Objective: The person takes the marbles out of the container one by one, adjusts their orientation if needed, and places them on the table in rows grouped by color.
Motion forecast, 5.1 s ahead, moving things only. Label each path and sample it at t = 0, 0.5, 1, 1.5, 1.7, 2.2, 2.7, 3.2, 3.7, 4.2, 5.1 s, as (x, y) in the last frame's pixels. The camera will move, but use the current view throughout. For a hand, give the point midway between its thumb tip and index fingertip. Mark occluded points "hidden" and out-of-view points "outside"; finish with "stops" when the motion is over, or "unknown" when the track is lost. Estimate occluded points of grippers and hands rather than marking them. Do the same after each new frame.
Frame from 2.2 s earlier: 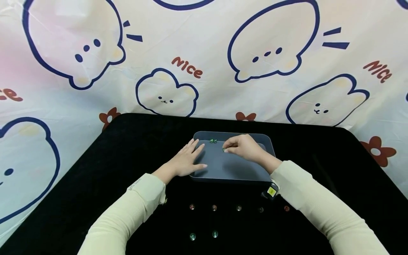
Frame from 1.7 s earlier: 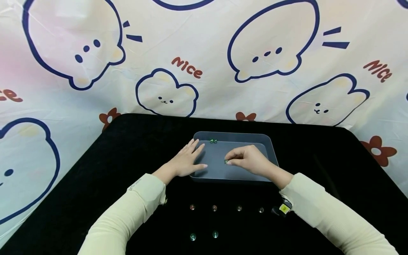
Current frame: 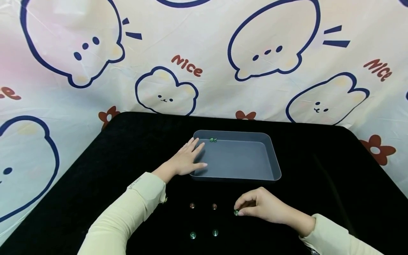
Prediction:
green glass marble: (237, 212) (240, 227) (240, 230) stops
right hand: (232, 213) (234, 228) (235, 232) (236, 234) (236, 233) (235, 229) (233, 208) (232, 183) (230, 167) (227, 154) (222, 140)

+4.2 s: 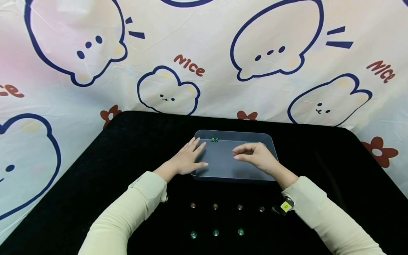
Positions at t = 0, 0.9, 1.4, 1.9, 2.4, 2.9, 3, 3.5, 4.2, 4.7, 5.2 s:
right hand: (229, 154) (223, 140) (220, 133) (219, 130) (215, 136) (213, 139) (212, 139) (212, 140) (213, 143) (214, 142) (213, 137)

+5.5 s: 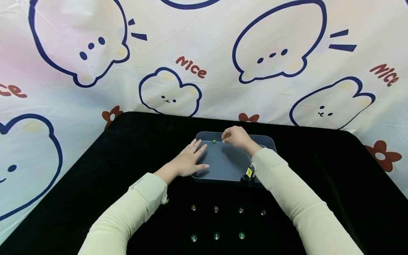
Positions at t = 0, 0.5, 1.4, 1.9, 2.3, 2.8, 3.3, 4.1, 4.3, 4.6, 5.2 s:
green glass marble: (223, 140) (229, 140) (235, 155) (242, 162) (244, 170) (253, 181) (258, 195) (265, 223) (266, 230) (268, 235) (267, 236)
right hand: (218, 140) (224, 140) (230, 156) (236, 163) (239, 171) (247, 182) (253, 197) (261, 223) (262, 230) (264, 234) (263, 236)

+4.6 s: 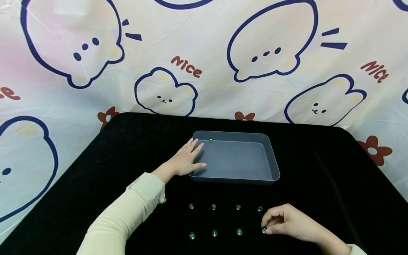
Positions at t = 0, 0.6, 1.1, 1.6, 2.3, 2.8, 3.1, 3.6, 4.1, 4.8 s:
right hand: (260, 230) (259, 232) (259, 235) (260, 232) (258, 215) (258, 194) (256, 180) (247, 162) (241, 150) (233, 141)

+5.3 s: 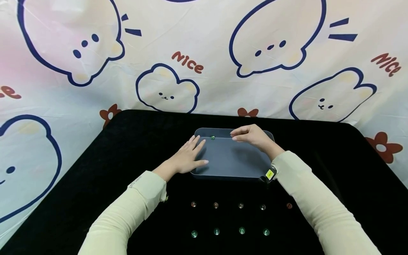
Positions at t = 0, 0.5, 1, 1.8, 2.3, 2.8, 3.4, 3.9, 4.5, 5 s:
green glass marble: (213, 137) (213, 137) (213, 137) (213, 137) (213, 137) (215, 138) (222, 135) (227, 135) (234, 137) (242, 140)
right hand: (228, 136) (221, 132) (218, 130) (210, 137) (208, 137) (210, 140) (216, 136) (221, 134) (228, 137) (235, 139)

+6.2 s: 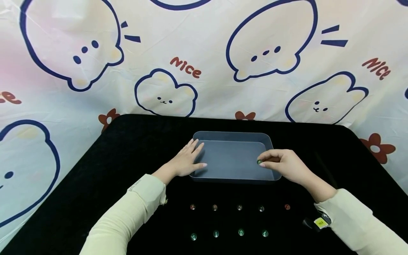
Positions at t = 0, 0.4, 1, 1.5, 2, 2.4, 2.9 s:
green glass marble: (259, 161) (264, 171) (276, 192) (286, 214) (293, 231) (296, 237) hidden
right hand: (254, 163) (259, 172) (272, 193) (283, 215) (290, 232) (292, 239) unknown

